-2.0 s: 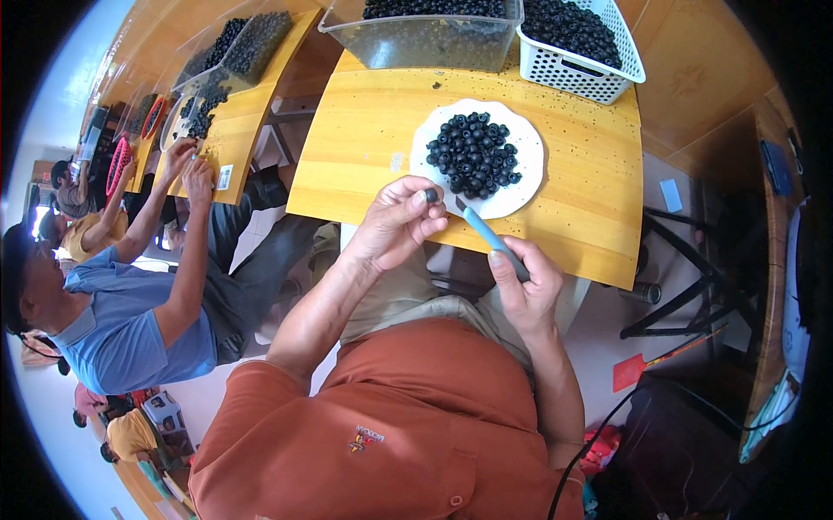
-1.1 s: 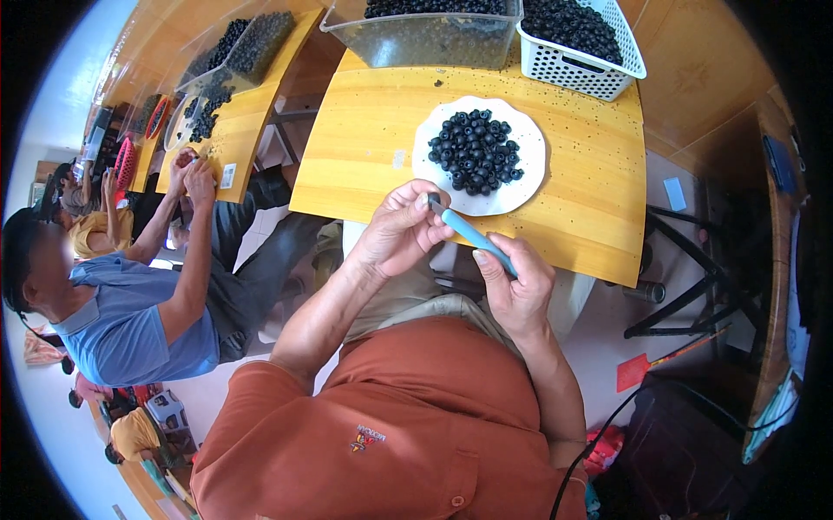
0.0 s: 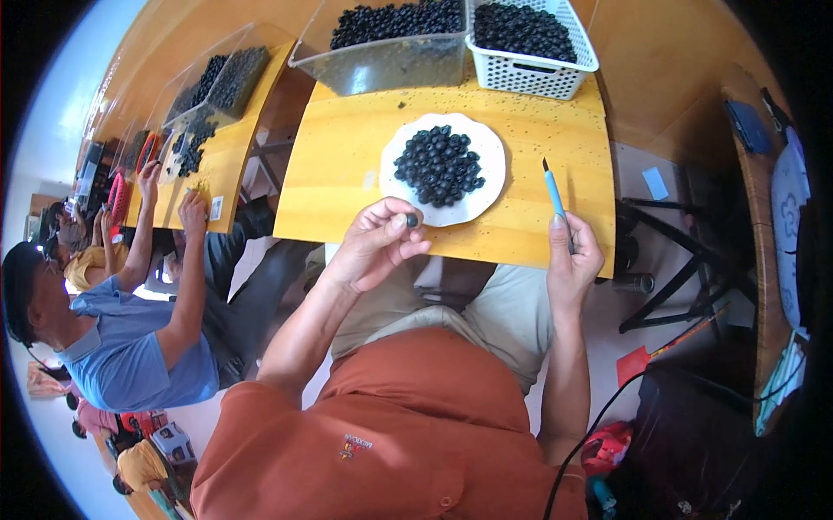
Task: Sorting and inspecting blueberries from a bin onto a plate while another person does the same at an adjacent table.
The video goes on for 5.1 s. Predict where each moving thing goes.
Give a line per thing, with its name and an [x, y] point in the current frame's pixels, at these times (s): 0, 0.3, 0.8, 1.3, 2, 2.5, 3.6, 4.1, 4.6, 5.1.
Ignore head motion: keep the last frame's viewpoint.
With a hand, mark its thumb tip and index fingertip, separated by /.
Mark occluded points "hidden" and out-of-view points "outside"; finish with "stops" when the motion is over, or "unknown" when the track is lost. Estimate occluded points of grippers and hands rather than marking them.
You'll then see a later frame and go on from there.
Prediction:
small knife with blue handle: [557, 203] [560, 202] [562, 206] [560, 210] [561, 210] [559, 210] [458, 241] [456, 244] [460, 243] [495, 232]
small dark round berry: hidden hidden hidden hidden [466, 157] [443, 155] [416, 201] [416, 206] [410, 209] [409, 210]
left hand: [398, 220]/[410, 213] [441, 174]/[446, 171] [502, 80]/[499, 69] [465, 158]/[478, 152] [460, 165]/[473, 154] [437, 157]/[438, 147] [399, 208]/[409, 193] [400, 210]/[412, 201] [394, 210]/[406, 200] [396, 213]/[406, 206]
right hand: [557, 220]/[559, 214] [561, 223]/[561, 218] [561, 225]/[563, 220] [559, 227]/[560, 220] [559, 228]/[563, 219] [557, 227]/[560, 222] [460, 258]/[469, 245] [458, 259]/[469, 244] [463, 259]/[473, 242] [493, 251]/[501, 238]

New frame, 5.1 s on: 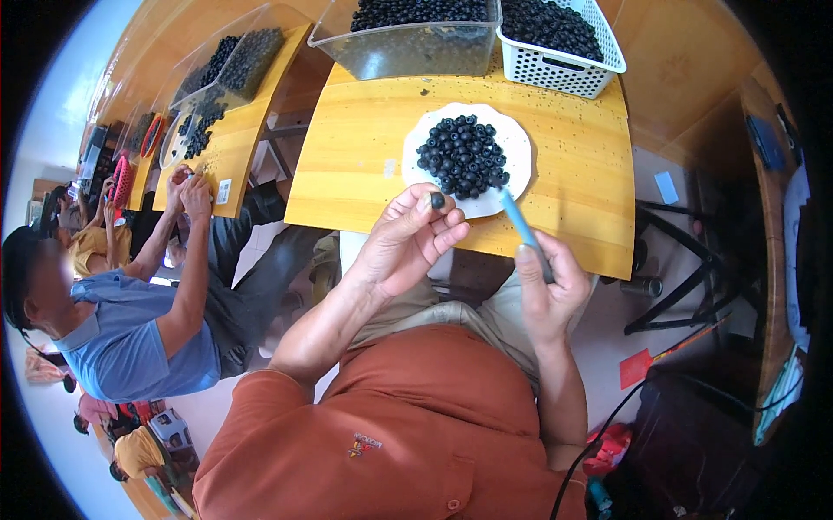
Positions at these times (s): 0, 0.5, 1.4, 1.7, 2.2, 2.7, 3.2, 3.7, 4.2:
small knife with blue handle: [523, 227] [494, 239] [483, 245] [498, 238] [581, 200] [585, 198] [582, 199] [582, 202] [579, 205]
small dark round berry: [437, 200] [443, 203] [448, 206] [452, 207] [488, 217] hidden hidden hidden hidden
small dark round berry: hidden hidden hidden hidden hidden hidden hidden [500, 176] [470, 162]
left hand: [424, 203]/[434, 196] [427, 205]/[439, 197] [431, 209]/[444, 198] [434, 211]/[445, 199] [476, 219]/[480, 208] [555, 42]/[548, 28] [494, 183]/[505, 172] [491, 186]/[507, 173] [457, 162]/[462, 155]
right hand: [521, 247]/[528, 234] [497, 256]/[505, 242] [486, 264]/[501, 244] [500, 254]/[515, 239] [581, 216]/[581, 210] [586, 215]/[584, 208] [582, 217]/[583, 213] [580, 219]/[582, 214] [576, 225]/[577, 218]

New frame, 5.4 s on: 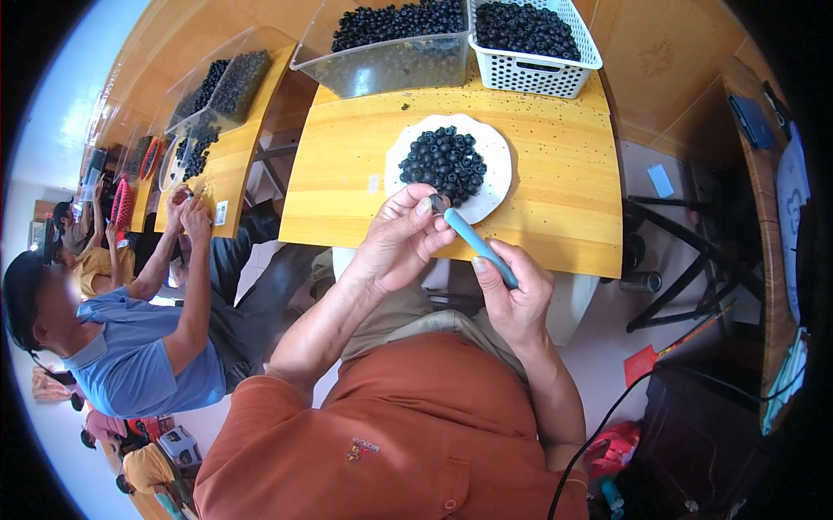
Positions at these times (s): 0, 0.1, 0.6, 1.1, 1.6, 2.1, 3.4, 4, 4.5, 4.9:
small knife with blue handle: [476, 243] [478, 242] [477, 243] [542, 210] [548, 203] [561, 195] [573, 194] [573, 193] [575, 197] [582, 199]
small dark round berry: [436, 201] [436, 200] [438, 202] [428, 214] [437, 212] [504, 118] hidden hidden hidden hidden
left hand: [422, 206]/[431, 193] [421, 205]/[430, 193] [423, 203]/[433, 192] [415, 222]/[426, 208] [425, 216]/[432, 206] [500, 122]/[497, 121] [475, 192]/[484, 180] [481, 184]/[491, 174] [461, 166]/[469, 160] [457, 172]/[464, 158]
right hand: [479, 259]/[489, 244] [481, 259]/[491, 244] [480, 259]/[492, 243] [542, 229]/[544, 220] [550, 221]/[554, 211] [562, 212]/[567, 204] [571, 213]/[573, 205] [572, 213]/[574, 206] [574, 216]/[576, 209] [581, 219]/[583, 211]

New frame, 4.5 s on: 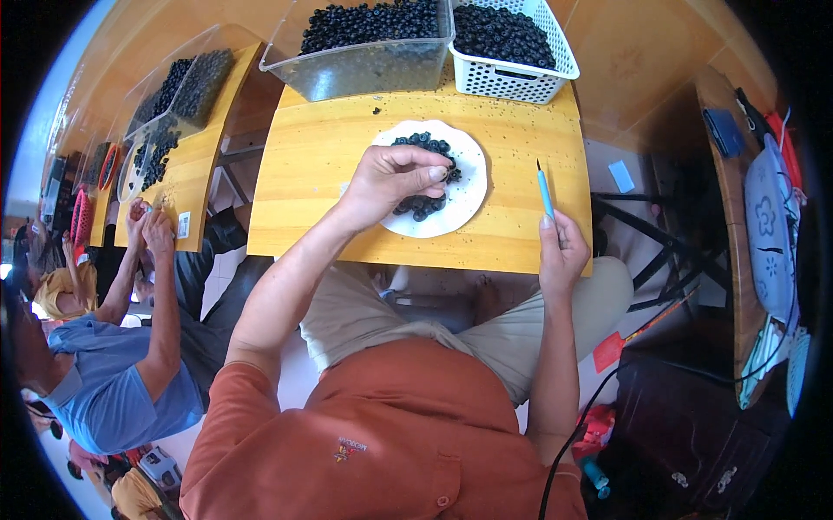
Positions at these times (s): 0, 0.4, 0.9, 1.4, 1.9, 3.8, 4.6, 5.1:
small knife with blue handle: [547, 200] [553, 202] [558, 204] [461, 230] [443, 230] [517, 205] stops
small dark round berry: [449, 170] [438, 175] [425, 181] [410, 187] [404, 192] hidden hidden hidden
left hand: [439, 174]/[447, 167] [434, 180]/[441, 165] [403, 177]/[407, 167] [394, 193]/[402, 178] [388, 200]/[399, 185] [431, 166]/[439, 160] [448, 174]/[457, 160] [450, 187]/[461, 175]
right hand: [547, 219]/[547, 211] [552, 221]/[553, 213] [555, 221]/[554, 209] [464, 248]/[471, 229] [448, 247]/[456, 228] [519, 224]/[519, 216] stops

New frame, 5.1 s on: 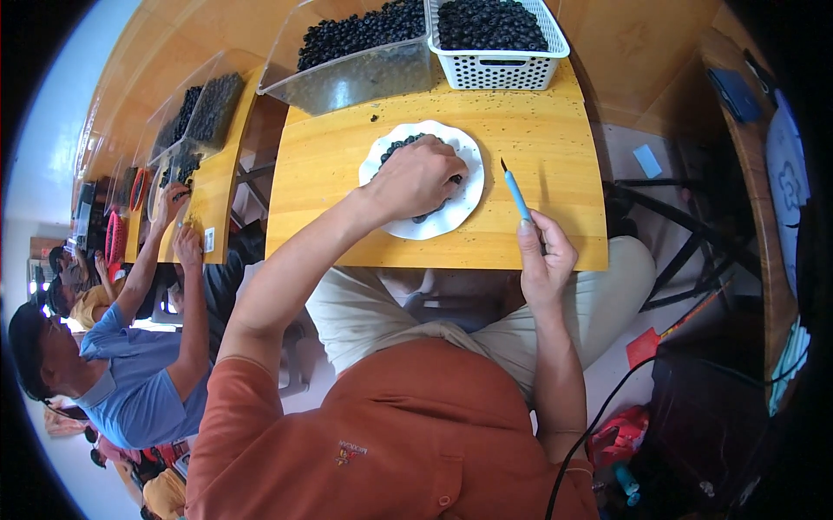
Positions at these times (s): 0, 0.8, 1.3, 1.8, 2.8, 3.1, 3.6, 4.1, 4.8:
small knife with blue handle: [519, 201] [514, 203] [460, 233] [460, 239] [464, 243] [537, 206] [513, 217] [515, 210] [516, 208]
small dark round berry: [456, 178] [425, 182] [422, 193] [421, 202] [418, 212] [405, 222] [413, 217] [417, 212] hidden
left hand: [450, 187]/[462, 174] [413, 184]/[420, 169] [404, 200]/[412, 181] [401, 209]/[411, 191] [400, 218]/[411, 199] [389, 231]/[398, 216] [399, 222]/[409, 208] [403, 215]/[408, 204] [453, 38]/[452, 31]
right hand: [523, 223]/[524, 213] [518, 223]/[519, 213] [468, 252]/[474, 237] [466, 258]/[475, 238] [472, 256]/[479, 237] [539, 228]/[542, 214] [516, 235]/[520, 222] [519, 228]/[523, 217] [519, 229]/[523, 218]

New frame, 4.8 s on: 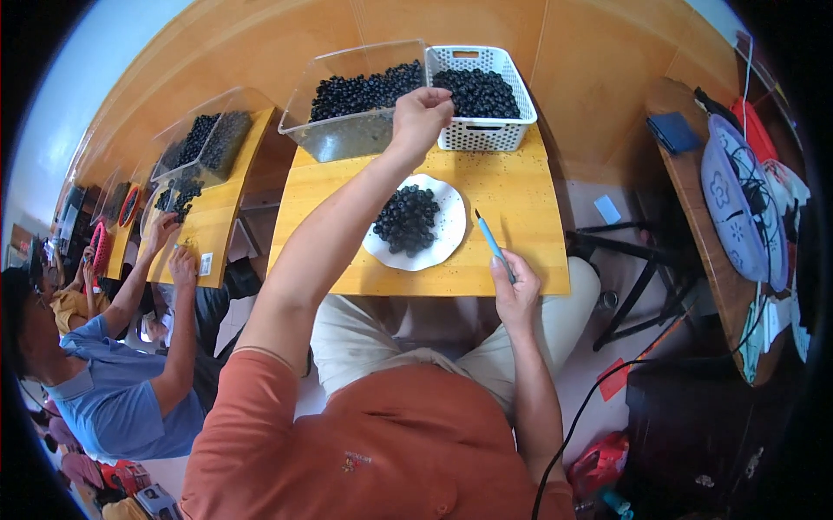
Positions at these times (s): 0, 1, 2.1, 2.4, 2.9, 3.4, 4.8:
small knife with blue handle: [493, 244] [500, 245] [499, 247] [500, 246] [500, 250] [436, 269] [426, 276]
left hand: [451, 106]/[450, 100] [398, 258]/[397, 238] [402, 251]/[401, 243] [392, 246]/[394, 239] [380, 244]/[383, 236] [379, 247]/[384, 238] [380, 255]/[388, 248]
right hand: [496, 260]/[499, 253] [500, 262]/[504, 252] [500, 262]/[505, 254] [500, 262]/[504, 255] [499, 267]/[501, 258] [438, 282]/[444, 269] [433, 288]/[438, 271]

